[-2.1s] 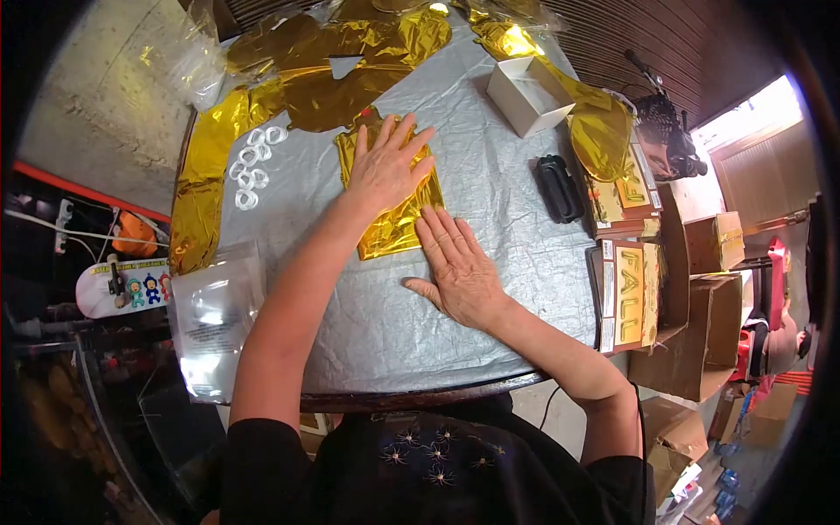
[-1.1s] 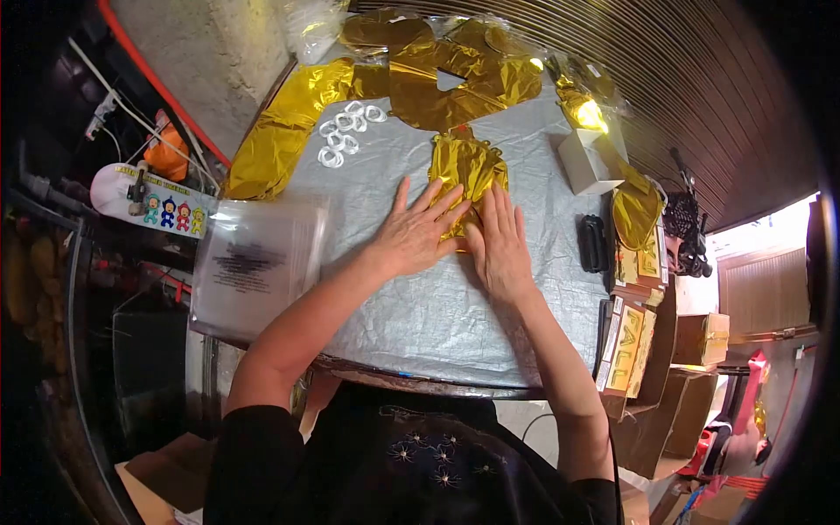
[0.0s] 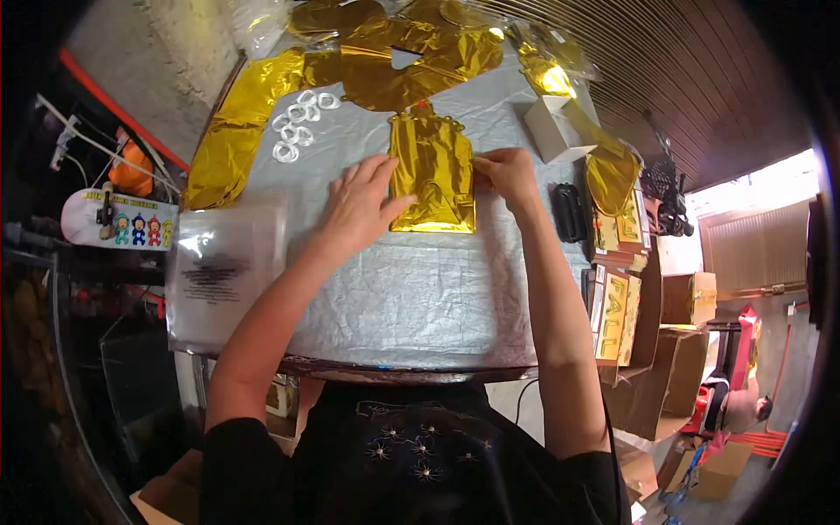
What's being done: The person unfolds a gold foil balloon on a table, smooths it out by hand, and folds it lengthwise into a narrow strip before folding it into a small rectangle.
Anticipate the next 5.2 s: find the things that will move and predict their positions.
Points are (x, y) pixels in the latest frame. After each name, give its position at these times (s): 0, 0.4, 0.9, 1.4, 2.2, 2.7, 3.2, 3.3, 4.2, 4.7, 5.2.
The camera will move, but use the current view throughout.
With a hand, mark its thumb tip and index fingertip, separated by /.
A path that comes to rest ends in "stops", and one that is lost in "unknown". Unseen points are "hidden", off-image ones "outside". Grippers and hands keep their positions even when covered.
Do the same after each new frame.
gold foil balloon with red valve sticker: (432, 175) (431, 172) (440, 128) (436, 286) (440, 282) (438, 284) (423, 276) (425, 275) (429, 243) (430, 236) (427, 234)
left hand: (406, 198)/(391, 156) (412, 215)/(389, 153) (418, 170)/(401, 141) (368, 250)/(407, 234) (436, 248)/(451, 220) (419, 217)/(430, 191) (398, 193)/(416, 176) (394, 188)/(415, 175) (443, 220)/(425, 134) (432, 176)/(429, 165) (436, 180)/(429, 167)
right hand: (477, 159)/(478, 163) (454, 156)/(466, 160) (485, 151)/(487, 143) (486, 298)/(475, 278) (494, 283)/(478, 256) (474, 254)/(458, 232) (474, 233)/(462, 218) (475, 222)/(464, 211) (472, 193)/(464, 191) (410, 305)/(446, 263) (389, 306)/(425, 262)

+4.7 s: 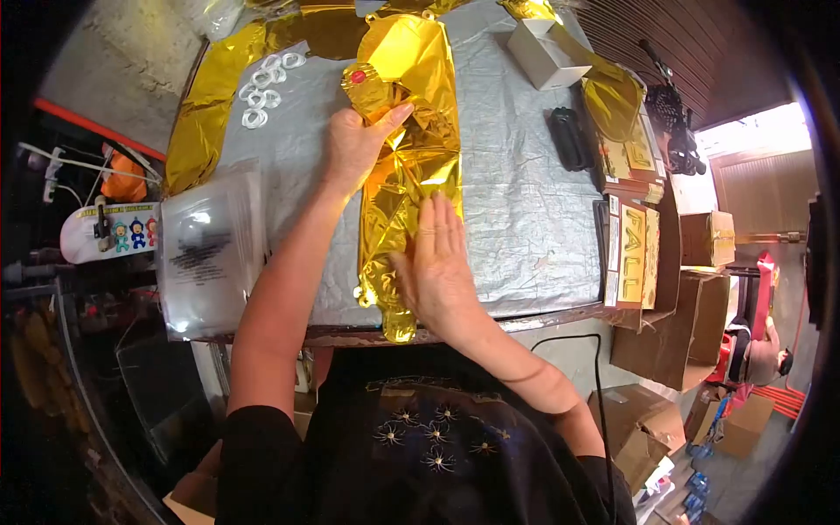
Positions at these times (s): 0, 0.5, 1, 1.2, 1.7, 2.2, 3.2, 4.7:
gold foil balloon with red valve sticker: (412, 175) (409, 173) (408, 176) (408, 181) (406, 177) (406, 180) (408, 168) (403, 213)
left hand: (406, 110)/(403, 100) (411, 114)/(404, 103) (406, 137)/(397, 117) (407, 137)/(397, 121) (407, 135)/(399, 114) (407, 136)/(398, 117) (410, 138)/(400, 121) (384, 139)/(394, 126)
right hand: (399, 254)/(433, 202) (378, 258)/(411, 204) (426, 235)/(430, 191) (484, 223)/(468, 190) (461, 262)/(444, 223) (490, 210)/(444, 177) (441, 127)/(431, 106) (454, 158)/(452, 145)

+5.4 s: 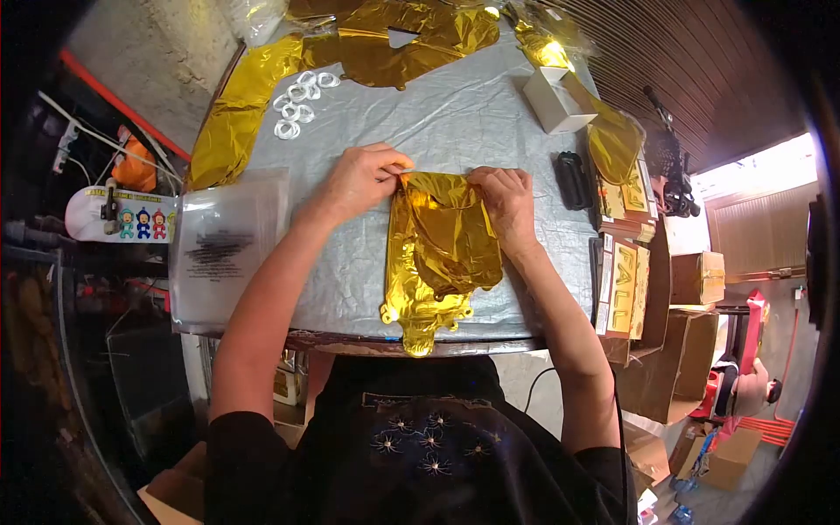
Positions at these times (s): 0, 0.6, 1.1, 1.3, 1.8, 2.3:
gold foil balloon with red valve sticker: (437, 245) (424, 246) (421, 244) (419, 244) (431, 242) (431, 241)
left hand: (398, 180)/(413, 165) (392, 167)/(398, 159) (391, 161)/(386, 157) (399, 160)/(390, 159) (406, 160)/(387, 162) (405, 157)/(393, 155)
right hand: (478, 191)/(473, 181) (474, 205)/(468, 190) (476, 209)/(467, 191) (476, 209)/(468, 191) (478, 202)/(473, 187) (479, 201)/(473, 185)

